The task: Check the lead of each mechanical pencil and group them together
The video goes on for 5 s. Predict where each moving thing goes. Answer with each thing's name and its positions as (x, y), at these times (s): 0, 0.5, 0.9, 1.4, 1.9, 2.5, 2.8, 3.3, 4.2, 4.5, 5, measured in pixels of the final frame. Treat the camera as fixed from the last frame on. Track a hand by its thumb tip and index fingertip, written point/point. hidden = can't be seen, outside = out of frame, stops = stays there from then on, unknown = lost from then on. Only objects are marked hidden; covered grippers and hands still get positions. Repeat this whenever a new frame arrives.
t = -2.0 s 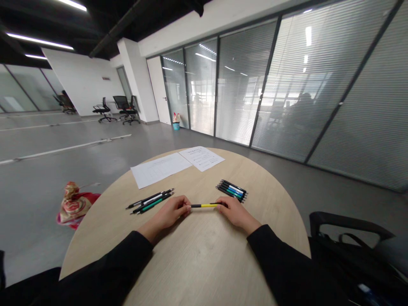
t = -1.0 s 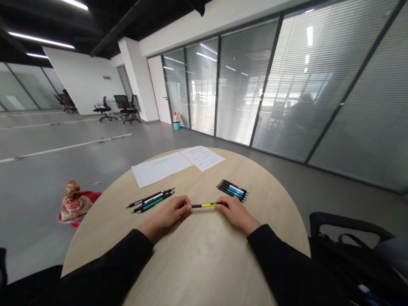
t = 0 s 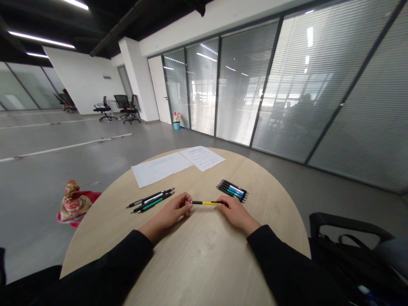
left hand: (195, 204)/(191, 208) (194, 203)/(187, 214) (194, 208)/(191, 210) (193, 204)/(190, 209) (194, 201)/(192, 202) (193, 200)/(193, 198) (194, 198)/(192, 201) (193, 198)/(193, 194) (195, 200)/(195, 198) (195, 198)/(193, 202) (193, 197)/(191, 199)

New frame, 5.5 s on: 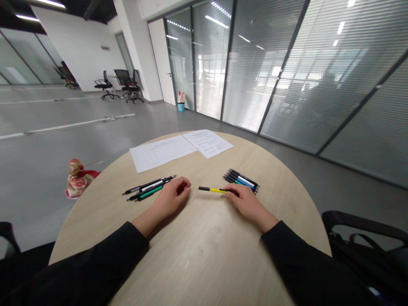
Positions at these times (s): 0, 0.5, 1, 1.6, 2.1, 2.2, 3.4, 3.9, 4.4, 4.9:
small metal pen tip cone: (189, 188) (191, 197) hidden hidden (191, 196) stops
thin dark pen refill: (196, 188) (197, 188) (196, 192) (196, 191) (194, 183) (191, 181) (198, 187) (205, 196) stops
left hand: (191, 189)/(191, 189) (188, 199)/(193, 199) (194, 194)/(195, 194) (192, 190)/(191, 193) (183, 181)/(181, 184) (182, 179)/(178, 182) (188, 183)/(185, 187) (194, 188)/(191, 192) stops
right hand: (227, 194)/(222, 192) (227, 193)/(222, 192) (227, 195)/(221, 193) (228, 194)/(222, 193) (231, 190)/(225, 189) (231, 190)/(226, 189) (225, 204)/(221, 201) (220, 201)/(219, 201) (220, 204)/(221, 208) (221, 204)/(221, 208)

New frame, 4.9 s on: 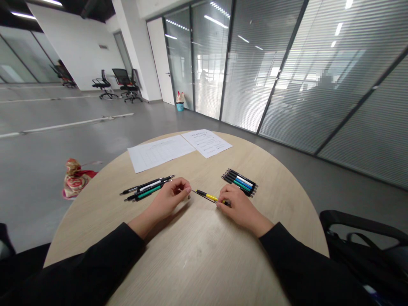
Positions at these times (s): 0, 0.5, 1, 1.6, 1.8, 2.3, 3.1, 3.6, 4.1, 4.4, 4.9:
thin dark pen refill: (205, 198) (204, 202) (204, 206) stops
left hand: (192, 189)/(188, 192) (184, 187)/(183, 189) (182, 192)/(182, 194) (183, 193)/(181, 195) (183, 193)/(181, 195) (183, 193)/(181, 195) (183, 190)/(181, 195) (183, 190)/(181, 195) (186, 191)/(187, 194) (194, 199)/(194, 202) (196, 203)/(192, 209)

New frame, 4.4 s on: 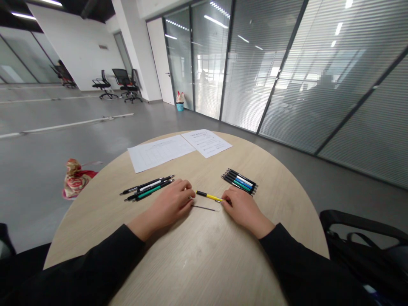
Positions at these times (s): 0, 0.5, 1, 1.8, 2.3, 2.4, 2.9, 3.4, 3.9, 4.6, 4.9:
yellow pen barrel with black grip: (210, 196) (211, 196) (211, 196) (216, 183) (216, 184) (216, 183) (217, 185) (209, 194) stops
thin dark pen refill: (203, 207) (204, 208) (203, 207) (190, 184) (189, 184) (190, 183) (190, 183) (191, 191) (192, 189) (192, 192) (192, 192)
left hand: (193, 199)/(193, 202) (195, 203)/(192, 209) (194, 204)/(192, 210) (179, 189)/(180, 196) (178, 189)/(180, 194) (178, 190)/(180, 194) (180, 187)/(183, 188) (187, 191)/(189, 192) (187, 190)/(190, 188) (188, 191)/(187, 195) (189, 192)/(188, 196)
right hand: (224, 201)/(224, 204) (224, 200)/(224, 203) (224, 201)/(224, 203) (229, 190)/(228, 192) (230, 190)/(228, 191) (230, 190)/(227, 192) (231, 190)/(229, 192) (224, 196)/(221, 197) stops

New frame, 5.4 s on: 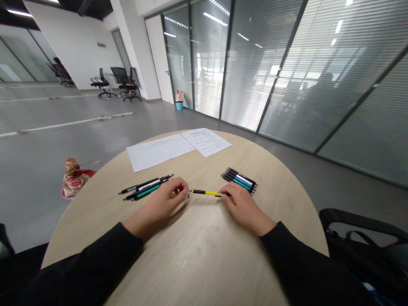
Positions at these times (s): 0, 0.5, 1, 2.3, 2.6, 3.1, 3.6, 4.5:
thin dark pen refill: (191, 191) (190, 191) (190, 190) (189, 188) (189, 187) (189, 187) (189, 188) (193, 182)
left hand: (188, 191)/(186, 195) (188, 191)/(186, 195) (188, 191)/(186, 195) (187, 187)/(185, 192) (187, 187)/(185, 191) (187, 186)/(185, 191) (188, 188)/(185, 192) (187, 190)/(192, 188)

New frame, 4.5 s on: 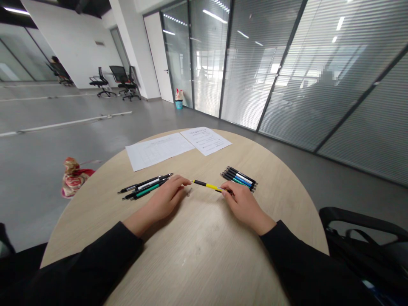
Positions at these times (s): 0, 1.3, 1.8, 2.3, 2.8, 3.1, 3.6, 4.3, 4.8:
left hand: (186, 188)/(191, 187) (177, 189)/(178, 193) (176, 190)/(177, 193) (182, 189)/(182, 193) (183, 190)/(184, 195) (182, 193)/(184, 198) (187, 194)/(187, 199) (187, 192)/(189, 196) (187, 192)/(188, 196)

